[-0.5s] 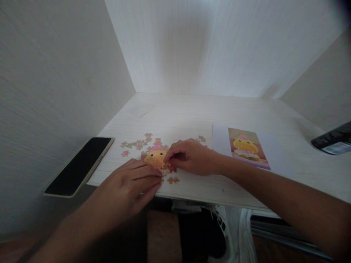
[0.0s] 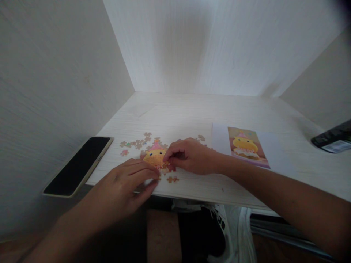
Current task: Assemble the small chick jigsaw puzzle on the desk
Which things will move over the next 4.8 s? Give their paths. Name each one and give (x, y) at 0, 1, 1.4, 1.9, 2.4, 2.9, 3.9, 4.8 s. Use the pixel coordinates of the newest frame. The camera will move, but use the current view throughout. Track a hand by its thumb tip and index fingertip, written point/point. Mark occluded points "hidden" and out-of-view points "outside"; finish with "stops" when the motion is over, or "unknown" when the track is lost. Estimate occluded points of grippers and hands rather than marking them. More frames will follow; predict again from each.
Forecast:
cream and brown puzzle piece: (165, 170) (166, 163) (167, 163) (168, 165) (168, 165) (166, 164) hidden hidden
joined pair of brown puzzle pieces: (172, 180) (172, 180) (172, 180) (172, 180) (172, 180) (172, 180) (162, 168) (162, 168)
left hand: (155, 184)/(160, 179) (160, 177)/(166, 174) (161, 175)/(170, 169) (161, 176)/(169, 170) (162, 176)/(169, 170) (162, 174)/(171, 167) (150, 162)/(157, 154) (150, 170)/(150, 166)
right hand: (174, 161)/(164, 165) (172, 161)/(169, 163) (173, 163)/(171, 166) (173, 167)/(170, 172) (174, 168)/(171, 170) (173, 168)/(168, 169) (173, 163)/(168, 165) (171, 165)/(165, 165)

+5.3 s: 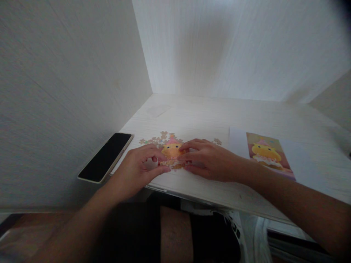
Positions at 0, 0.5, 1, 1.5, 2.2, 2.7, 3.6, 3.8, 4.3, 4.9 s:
purple edge puzzle piece: hidden hidden hidden hidden hidden (207, 160) (196, 164) (195, 166) (194, 168) (180, 177)
left hand: (170, 168)/(166, 163) (169, 169)/(169, 165) (168, 168)/(171, 168) (166, 171)/(170, 172) (142, 148)/(148, 140) (148, 143)/(155, 140) (176, 174)/(188, 171) (180, 173)/(190, 168) (180, 175)/(191, 167) (172, 178)/(180, 171)
right hand: (188, 167)/(178, 163) (184, 174)/(170, 168) (181, 175)/(175, 172) (182, 176)/(171, 171) (188, 157)/(180, 154) (212, 156)/(208, 150) (200, 169)/(194, 167) (198, 172)/(196, 169) (196, 171)/(197, 169) (183, 181)/(184, 177)

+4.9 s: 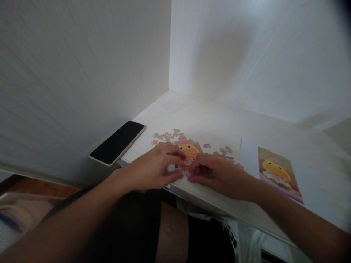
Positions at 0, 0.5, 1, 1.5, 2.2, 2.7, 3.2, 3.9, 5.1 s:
purple edge puzzle piece: (188, 175) (186, 174) (190, 175) (190, 174) (193, 172) (196, 170) (196, 170) (196, 172) hidden
purple edge puzzle piece: hidden hidden (230, 164) (230, 164) (212, 162) (203, 161) (202, 161) (200, 168) (200, 168)
lilac puzzle piece: hidden hidden hidden hidden hidden hidden hidden (225, 158) (202, 166)
left hand: (182, 175)/(191, 169) (182, 176)/(189, 173) (187, 178)/(195, 172) (188, 177)/(193, 172) (192, 176)/(197, 172) (196, 171)/(201, 166) (196, 173)/(201, 167) (196, 176)/(197, 167) (197, 174)/(203, 167)
right hand: (191, 180)/(192, 176) (191, 179)/(187, 180) (234, 154)/(230, 152) (232, 163)/(229, 158) (213, 162)/(217, 162) (206, 162)/(210, 165) (204, 160)/(209, 166) (233, 155)/(228, 154) (205, 169)/(206, 166)

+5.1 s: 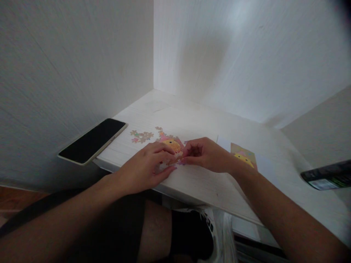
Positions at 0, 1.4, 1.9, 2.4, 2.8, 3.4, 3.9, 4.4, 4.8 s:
purple corner puzzle piece: hidden (206, 162) (194, 165) (188, 158) (184, 158) (188, 164) stops
coral pink puzzle piece: (215, 160) (215, 160) (215, 160) (215, 160) (215, 160) (215, 160) (208, 158) (186, 156) (188, 158)
left hand: (175, 168)/(181, 162) (169, 164)/(177, 157) (169, 163)/(177, 158) (171, 173)/(180, 163) (172, 174)/(180, 163) (171, 174)/(178, 164) (171, 175)/(178, 165) stops
right hand: (182, 163)/(184, 161) (207, 164)/(207, 162) (197, 168)/(195, 167) (189, 157)/(191, 156) (187, 157)/(189, 159) (218, 151)/(218, 149) (211, 161)/(211, 161) (188, 157)/(185, 159) (188, 155)/(191, 154)

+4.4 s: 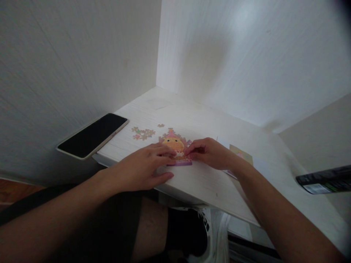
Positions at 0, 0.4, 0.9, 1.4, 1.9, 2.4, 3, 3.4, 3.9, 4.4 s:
mauve corner puzzle piece: (189, 142) (189, 142) (189, 142) (189, 142) (189, 142) (189, 142) (188, 141) (191, 145) (180, 163) (167, 162)
left hand: (171, 175)/(180, 164) (171, 175)/(179, 165) (171, 174)/(176, 165) (167, 156)/(172, 141) (159, 140)/(160, 128) (155, 135)/(156, 128) (153, 132)/(156, 128) (139, 121)/(139, 114) (181, 172)/(184, 165) (166, 163)/(172, 162)
right hand: (189, 156)/(186, 158) (188, 155)/(192, 153) (207, 147)/(203, 142) (200, 149)/(197, 150) (198, 149)/(197, 146) (201, 135)/(204, 130) (191, 142)/(186, 140) (197, 146)/(188, 146) (176, 160)/(174, 154) (177, 153)/(176, 151)

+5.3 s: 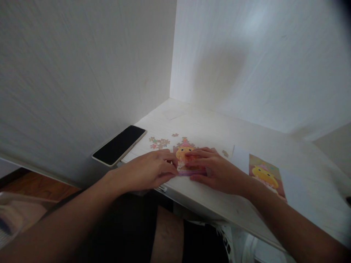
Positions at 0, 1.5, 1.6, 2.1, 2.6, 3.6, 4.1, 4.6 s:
pink puzzle piece: (154, 146) hidden hidden (154, 146) (159, 157) (175, 164) (176, 165) (180, 167)
left hand: (175, 176)/(184, 180) (154, 144)/(159, 144) (150, 143)/(155, 141) (152, 150)/(158, 148) (159, 159)/(165, 159) (177, 166)/(180, 168) (178, 168)/(181, 169) (178, 174)/(187, 177)

